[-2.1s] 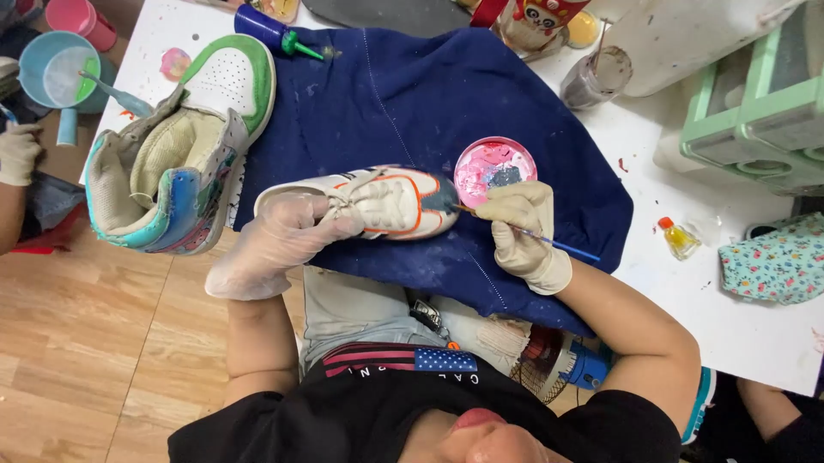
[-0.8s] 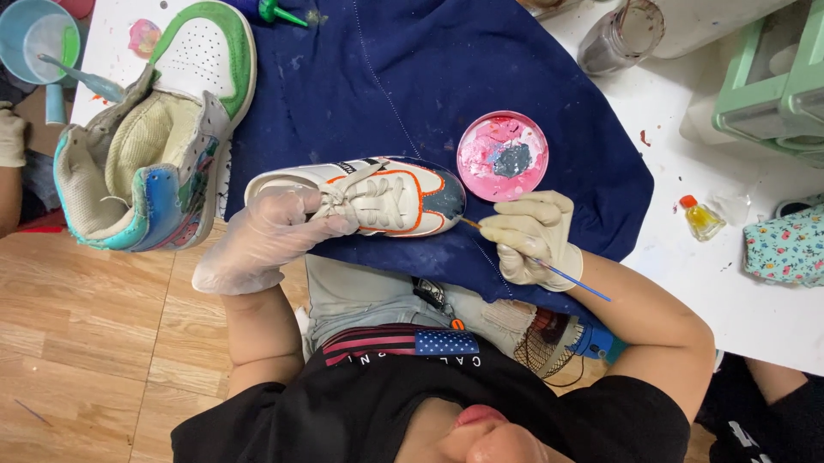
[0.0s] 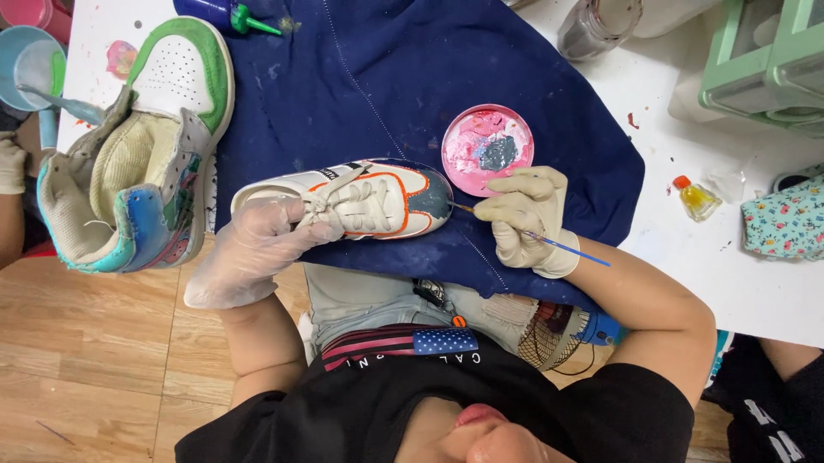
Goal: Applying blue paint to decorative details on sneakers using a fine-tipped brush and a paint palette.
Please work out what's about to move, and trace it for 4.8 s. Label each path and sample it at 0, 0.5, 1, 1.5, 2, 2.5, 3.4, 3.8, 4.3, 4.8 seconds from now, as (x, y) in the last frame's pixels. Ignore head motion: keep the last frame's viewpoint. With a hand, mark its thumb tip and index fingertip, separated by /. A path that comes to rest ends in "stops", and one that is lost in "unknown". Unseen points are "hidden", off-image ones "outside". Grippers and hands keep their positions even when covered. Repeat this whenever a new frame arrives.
white sneaker with orange trim and blue toe: (345, 202) (346, 201) (348, 195) (337, 209) (410, 168) (398, 145) (394, 140) (393, 140) (391, 138) (385, 141)
fine paintbrush with blue handle: (529, 234) (533, 229) (530, 231) (567, 190) (624, 174) (598, 141) (602, 134) (583, 138) (587, 172) (558, 238)
left hand: (345, 210)/(336, 223) (344, 205)/(334, 217) (344, 195)/(332, 209) (351, 188)/(341, 204) (413, 131)/(379, 154) (408, 121)/(381, 136) (417, 98)/(396, 97) (420, 79)/(359, 96) (423, 73)/(379, 92) (419, 87)/(362, 89)
right hand: (492, 221)/(476, 211) (491, 220)/(475, 212) (485, 223)/(471, 215) (535, 164)/(524, 171) (603, 146)/(585, 138) (573, 120)/(560, 126) (575, 110)/(557, 126) (557, 120)/(535, 130) (589, 150)/(554, 148) (532, 225)/(507, 210)

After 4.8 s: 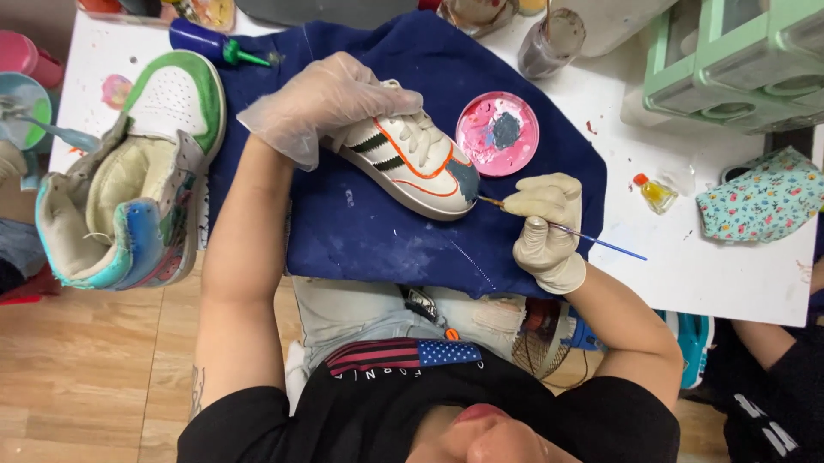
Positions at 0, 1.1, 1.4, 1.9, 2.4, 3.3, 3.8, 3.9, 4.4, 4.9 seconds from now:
fine paintbrush with blue handle: (560, 228) (532, 235) (533, 237) (539, 247) (534, 258) (526, 259) stops
left hand: (427, 104)/(379, 108) (420, 113)/(377, 126) (422, 111)/(371, 120) (419, 106)/(384, 132) (420, 101)/(367, 123) (420, 102)/(367, 122) (420, 101)/(374, 123) (420, 102)/(382, 127) (420, 99)/(393, 128) (418, 101)/(390, 128)
right hand: (536, 218)/(510, 209) (505, 217)/(493, 211) (505, 218)/(495, 212) (517, 230)/(502, 216) (511, 240)/(495, 231) (503, 244)/(487, 230) (495, 241)/(478, 221) (502, 245)/(484, 228) (495, 236)/(478, 217) (497, 248)/(476, 230)

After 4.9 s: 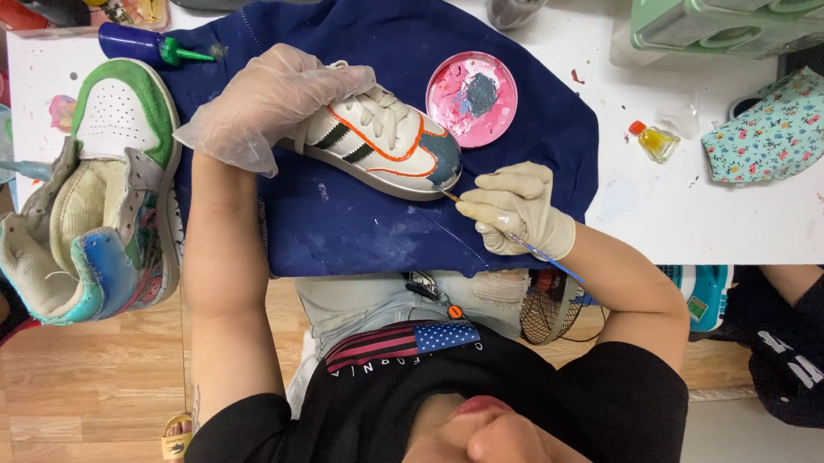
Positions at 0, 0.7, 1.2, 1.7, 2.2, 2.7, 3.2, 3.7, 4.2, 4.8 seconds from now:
white sneaker with orange trim and blue toe: (369, 136) (375, 137) (351, 169) (378, 181) (364, 190) (356, 172) (366, 180) (380, 228) (388, 232) (398, 238)
fine paintbrush with blue handle: (511, 235) (523, 227) (550, 204) (582, 90) (587, 92) (572, 84) (560, 83) (611, 125) (645, 342) (647, 369)
left hand: (374, 75)/(348, 111) (376, 77)/(346, 115) (346, 108)/(338, 139) (314, 189)/(338, 150) (292, 204)/(307, 176) (306, 222)/(309, 199) (335, 229)/(338, 221) (340, 272)/(337, 267) (363, 285)/(355, 277) (363, 281)/(356, 270)
right hand: (482, 225)/(459, 207) (494, 210)/(478, 192) (521, 181)/(492, 161) (554, 65)/(549, 74) (562, 66)/(544, 77) (549, 64)/(542, 82) (524, 71)/(522, 84) (591, 103)/(567, 108) (619, 343)/(553, 291) (591, 361)/(541, 303)

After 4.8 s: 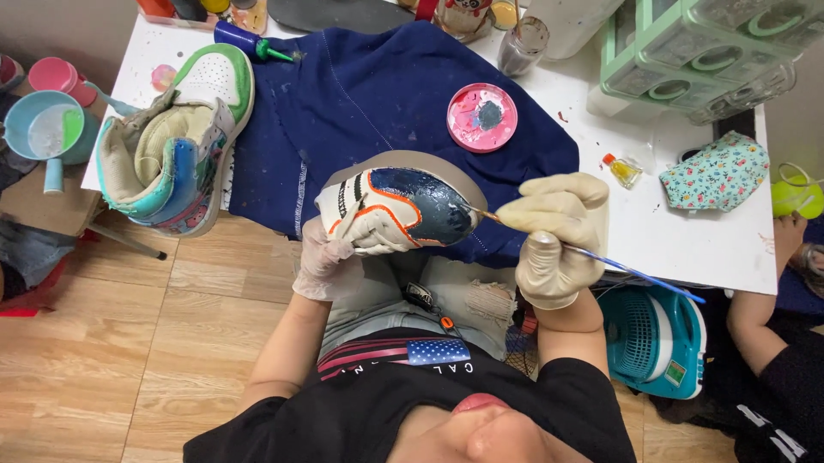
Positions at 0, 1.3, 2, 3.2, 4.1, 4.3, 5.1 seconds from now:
white sneaker with orange trim and blue toe: (394, 206) (398, 202) (401, 203) (402, 201) (364, 158) (369, 163) (381, 167)
fine paintbrush with blue handle: (582, 253) (569, 260) (582, 279) (547, 274) (543, 137) (540, 133) (574, 125)
left hand: (358, 240)/(354, 229) (363, 242)/(360, 225) (367, 244)/(364, 225) (373, 245)/(372, 221) (326, 197)/(352, 159) (340, 201)/(369, 163) (318, 208)/(343, 161)
right hand: (539, 238)/(505, 218) (513, 237)/(499, 216) (541, 271)/(524, 240) (508, 244)/(502, 228) (520, 119)/(515, 115) (519, 119)/(514, 113) (554, 115)/(541, 108)

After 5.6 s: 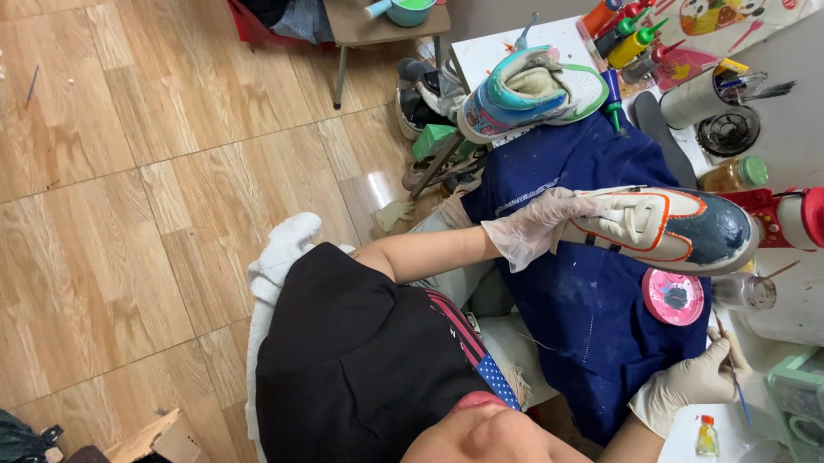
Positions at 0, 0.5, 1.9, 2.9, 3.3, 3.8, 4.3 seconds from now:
white sneaker with orange trim and blue toe: (654, 228) (657, 230) (633, 238) (623, 243) (650, 240) (623, 241) (612, 240)
fine paintbrush with blue handle: (731, 367) (735, 368) (711, 360) (718, 353) (766, 387) (703, 390) (712, 394)
left hand: (601, 210)/(617, 212) (604, 212)/(621, 209) (597, 229)/(613, 213) (592, 227)/(607, 207) (607, 223)/(615, 213) (581, 230)/(597, 211) (571, 228)/(587, 206)
right hand: (726, 343)/(729, 341) (734, 341)/(729, 339) (705, 329)/(705, 336) (706, 323)/(704, 325) (757, 353)/(760, 356) (695, 340)/(701, 339) (711, 342)/(717, 339)

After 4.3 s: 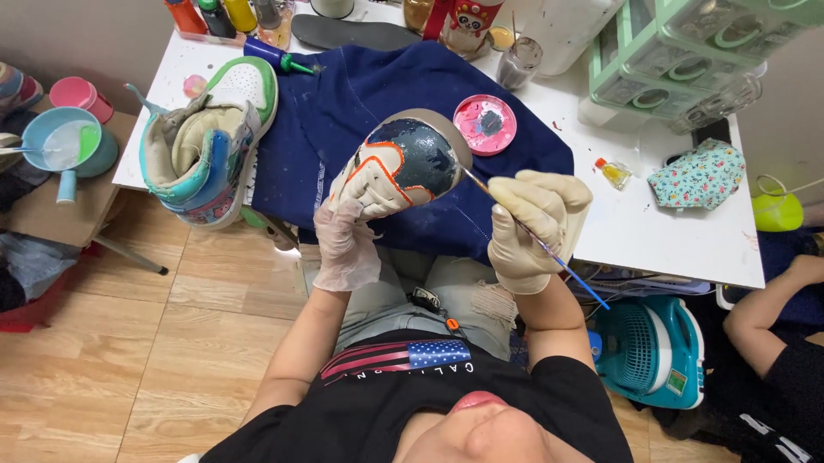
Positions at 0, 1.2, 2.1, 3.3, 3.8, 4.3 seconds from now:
fine paintbrush with blue handle: (532, 235) (545, 232) (547, 122) (555, 126) (519, 250) (508, 247)
left hand: (360, 197)/(350, 168) (362, 195)/(355, 171) (344, 193)/(349, 158) (339, 183)/(343, 175) (346, 196)/(340, 161) (350, 196)/(344, 162)
right hand: (491, 203)/(494, 191) (501, 194)/(499, 195) (528, 113)/(517, 122) (532, 119)/(528, 131) (476, 224)/(476, 205) (468, 220)/(468, 203)

